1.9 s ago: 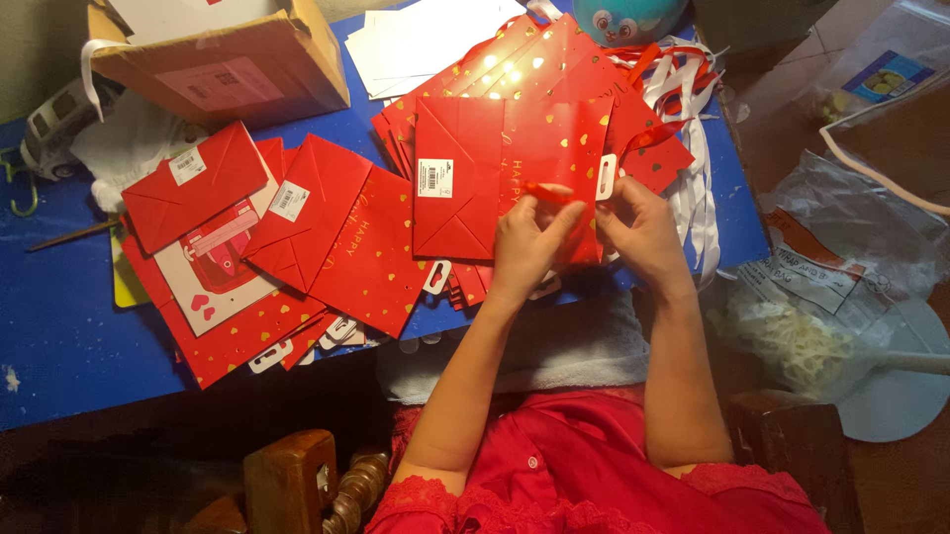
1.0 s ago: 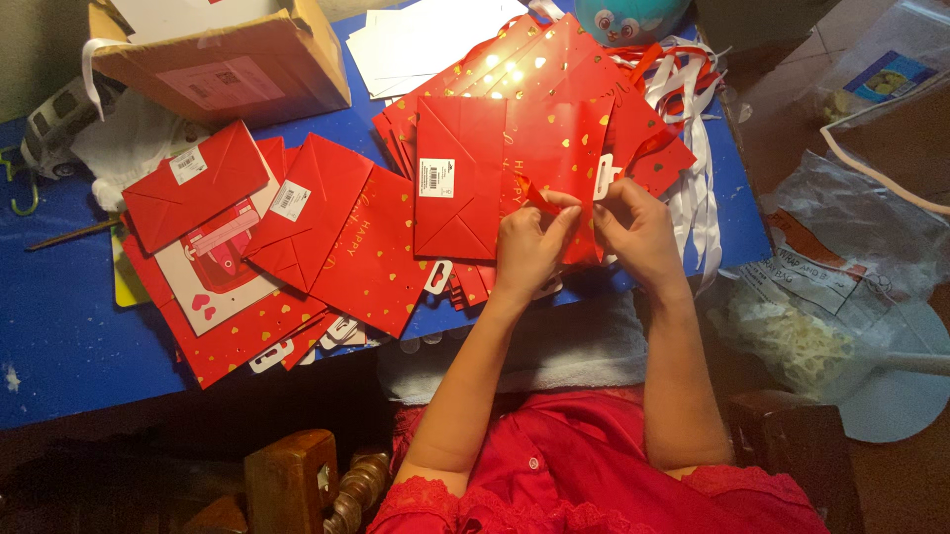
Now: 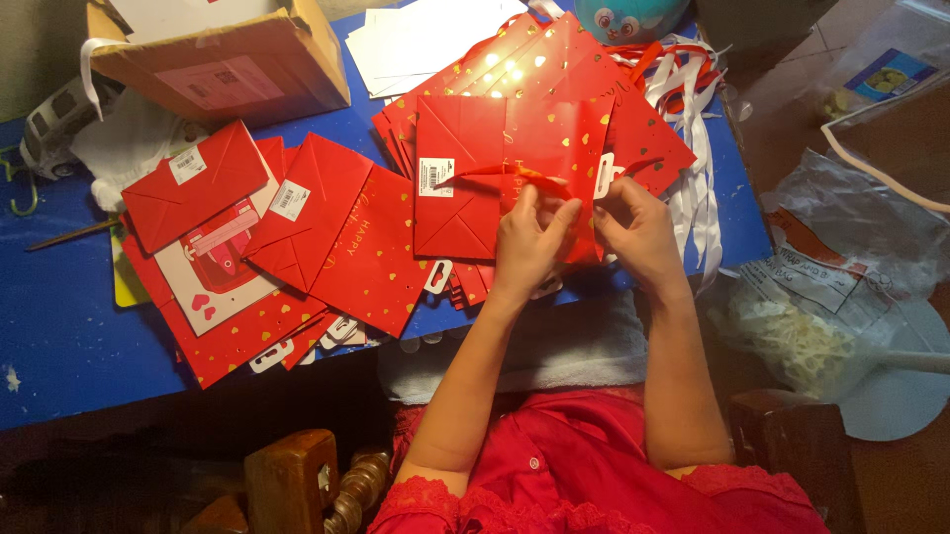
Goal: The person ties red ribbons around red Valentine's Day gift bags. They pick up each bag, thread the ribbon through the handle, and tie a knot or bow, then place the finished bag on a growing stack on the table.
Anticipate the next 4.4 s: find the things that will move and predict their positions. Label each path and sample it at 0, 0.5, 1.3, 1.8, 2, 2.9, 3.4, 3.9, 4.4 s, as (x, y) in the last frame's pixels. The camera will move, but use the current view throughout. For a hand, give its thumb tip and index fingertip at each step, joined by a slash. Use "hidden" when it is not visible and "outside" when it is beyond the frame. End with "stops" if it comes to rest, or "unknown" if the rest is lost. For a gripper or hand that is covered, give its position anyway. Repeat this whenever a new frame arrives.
red satin ribbon: (520, 177) (502, 171) (490, 175) (488, 172) (485, 171) (459, 208) (550, 168) (567, 210) (570, 197)
left hand: (571, 199)/(553, 209) (569, 199)/(553, 201) (529, 184)/(534, 188) (512, 179)/(524, 179) (491, 180)/(501, 179) (317, 215)/(317, 191) (510, 152)/(516, 146) (557, 257)/(539, 253) (581, 167)/(585, 160)
right hand: (594, 209)/(596, 206) (591, 209)/(597, 204) (594, 214)/(589, 196) (596, 213)/(589, 186) (611, 197)/(596, 184) (598, 198)/(601, 178) (615, 182)/(625, 136) (593, 162)/(610, 92) (599, 153)/(603, 116)

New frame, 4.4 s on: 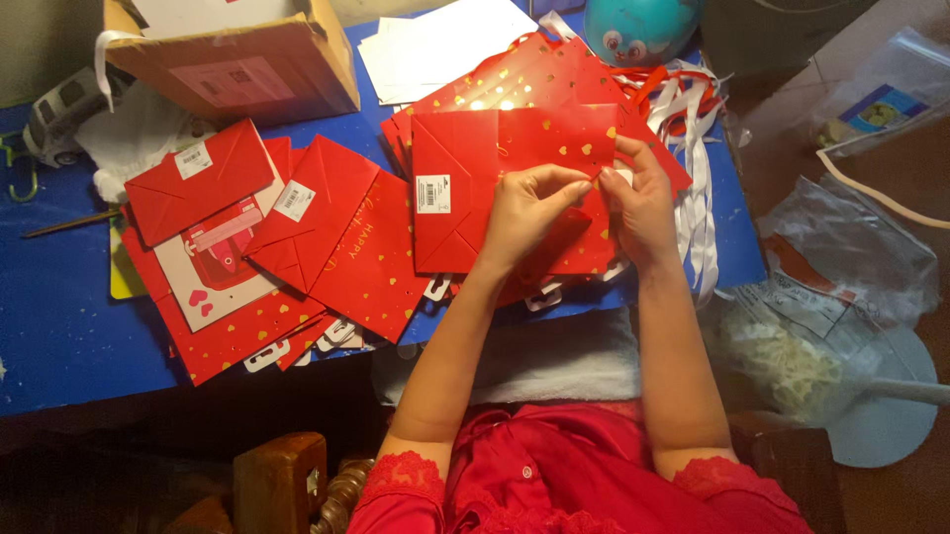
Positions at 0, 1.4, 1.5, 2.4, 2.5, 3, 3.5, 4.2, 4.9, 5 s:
red satin ribbon: (572, 212) (538, 250) (537, 250) (544, 238) (545, 237) (546, 230) (550, 225) stops
left hand: (583, 184)/(588, 177) (570, 164)/(562, 184) (570, 165)/(562, 185) (555, 163)/(559, 182) (557, 164)/(560, 183) (554, 167)/(559, 181) (557, 167)/(559, 184) (556, 167)/(558, 184) (559, 172)/(559, 185) (562, 176)/(562, 184)
right hand: (602, 171)/(606, 135) (589, 179)/(577, 167) (581, 178)/(574, 173) (612, 156)/(608, 152) (596, 169)/(590, 159) (612, 157)/(608, 153) (599, 169)/(595, 168) (591, 166)/(588, 163) (598, 164)/(600, 161) (613, 157)/(610, 159)

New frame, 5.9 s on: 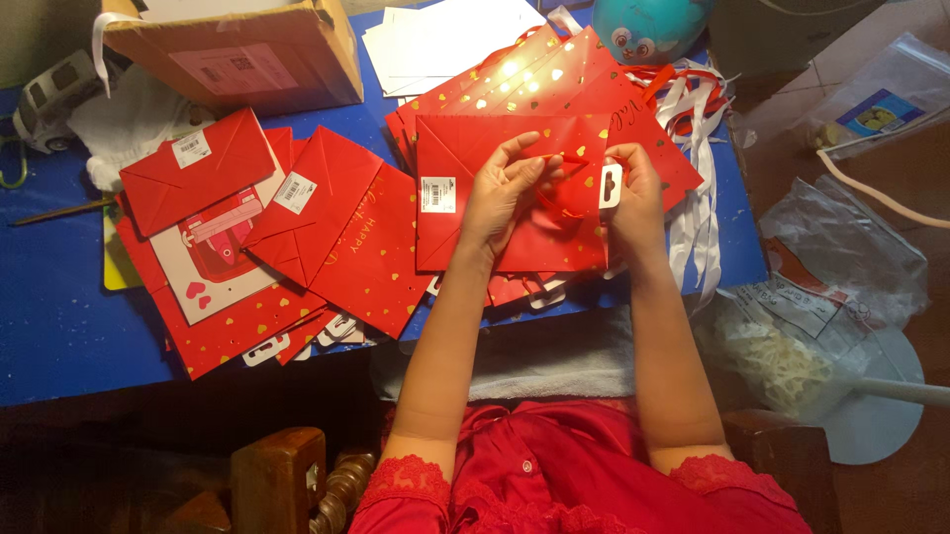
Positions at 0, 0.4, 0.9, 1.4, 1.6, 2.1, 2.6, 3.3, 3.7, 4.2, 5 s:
red satin ribbon: (555, 185) (554, 176) (553, 165) (552, 163) (563, 174) (565, 179) (569, 179) (570, 185) (576, 181) (585, 181) hidden
left hand: (537, 159)/(537, 135) (541, 174)/(534, 131) (531, 165)/(526, 126) (529, 164)/(521, 127) (553, 172)/(542, 138) (554, 175)/(559, 153) (553, 175)/(562, 157) (552, 174)/(562, 157) (551, 173)/(560, 155) (550, 175)/(560, 158) (597, 214)/(585, 138)
right hand: (604, 158)/(603, 155) (602, 161)/(604, 156) (600, 156)/(604, 150) (605, 155)/(608, 153) (610, 159)/(609, 159) (600, 168)/(601, 149) (609, 162)/(609, 159) (611, 160)/(609, 160) (588, 172)/(594, 152) (625, 152)/(612, 160) (596, 169)/(591, 170)

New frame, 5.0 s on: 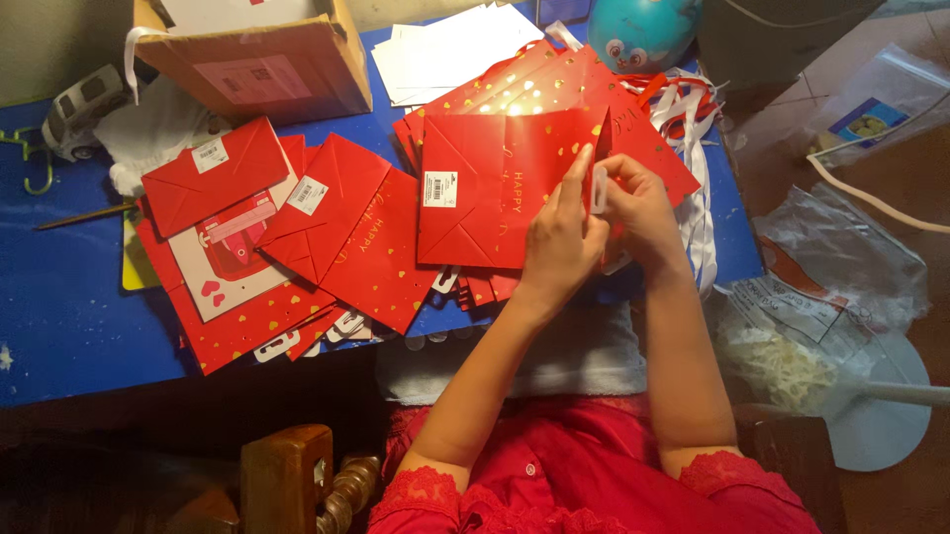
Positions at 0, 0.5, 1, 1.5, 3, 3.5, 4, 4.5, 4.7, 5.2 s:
red Valentine's gift bag with gold hearts: (514, 190) (529, 179) (575, 188) (492, 140) (526, 168) stops
red satin ribbon: hidden hidden hidden hidden (607, 149) (630, 247) (667, 267) (658, 233) (569, 263) (558, 254)
left hand: (596, 214)/(583, 141) (578, 272)/(593, 204) (554, 261)/(555, 200) (606, 279)/(569, 260) (599, 233)/(570, 175) (600, 305)/(601, 302) (601, 290)/(591, 274) (567, 252)/(551, 232) (544, 236)/(546, 225) (548, 242)/(546, 226)
right hand: (594, 172)/(590, 174) (564, 230)/(565, 194) (636, 243)/(632, 218) (617, 243)/(602, 229) (646, 164)/(616, 155) (690, 196)/(663, 196) (691, 191)/(693, 196) (665, 189)/(663, 190) (592, 219)/(591, 219) (570, 238)/(576, 232)

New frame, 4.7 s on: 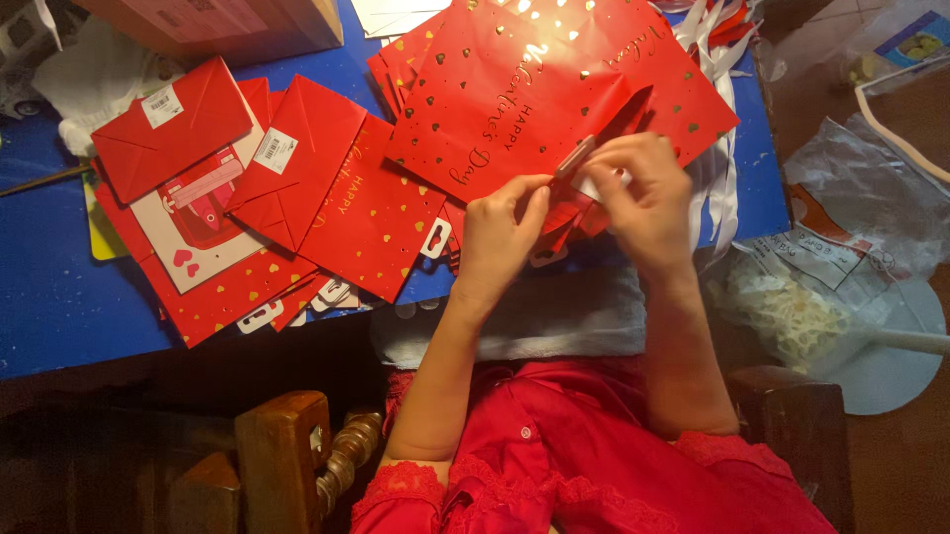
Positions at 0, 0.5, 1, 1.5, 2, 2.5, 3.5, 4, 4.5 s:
red Valentine's gift bag with gold hearts: (520, 116) (519, 111) (520, 117) (520, 116) (519, 115) (515, 115) (513, 117) (507, 108) (501, 108)
red satin ribbon: (572, 220) (560, 208) (549, 189) (545, 166) (540, 162) (519, 157) (491, 165) (482, 169) (494, 173)
left hand: (544, 189)/(547, 176) (549, 195)/(547, 177) (533, 170)/(536, 172) (536, 176)/(514, 135) (554, 176)/(544, 190) (538, 161)/(527, 177) (478, 153)/(488, 131) (550, 157)/(546, 149) (558, 162)/(564, 153)
right hand: (598, 169)/(597, 169) (574, 190)/(581, 183) (586, 193)/(580, 171) (584, 191)/(581, 168) (579, 190)/(578, 176) (574, 195)/(582, 168) (602, 181)/(584, 160) (570, 187)/(582, 173) (582, 151)/(579, 144)

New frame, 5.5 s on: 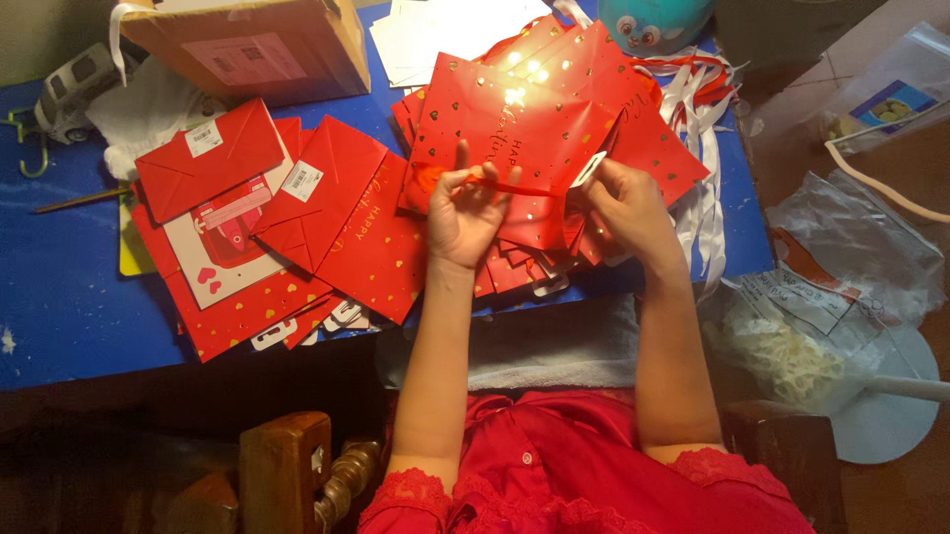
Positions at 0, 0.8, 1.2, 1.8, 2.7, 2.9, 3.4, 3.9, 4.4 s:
red satin ribbon: (493, 185) (453, 210) (460, 197) (474, 195) (460, 215) (488, 181) (492, 224) (531, 221) (486, 241)
left hand: (466, 169)/(463, 141) (309, 206)/(307, 179) (329, 198)/(299, 155) (451, 202)/(418, 183) (449, 215)/(431, 182) (487, 230)/(462, 229) (492, 240)/(445, 159) (548, 263)/(524, 253) (409, 243)/(421, 234)
right hand: (586, 178)/(573, 176) (596, 172)/(595, 187) (595, 172)/(607, 140) (533, 198)/(530, 178) (477, 221)/(484, 208) (493, 198)/(498, 190) (497, 239)/(498, 211) (520, 199)/(549, 138) (504, 256)/(503, 197)

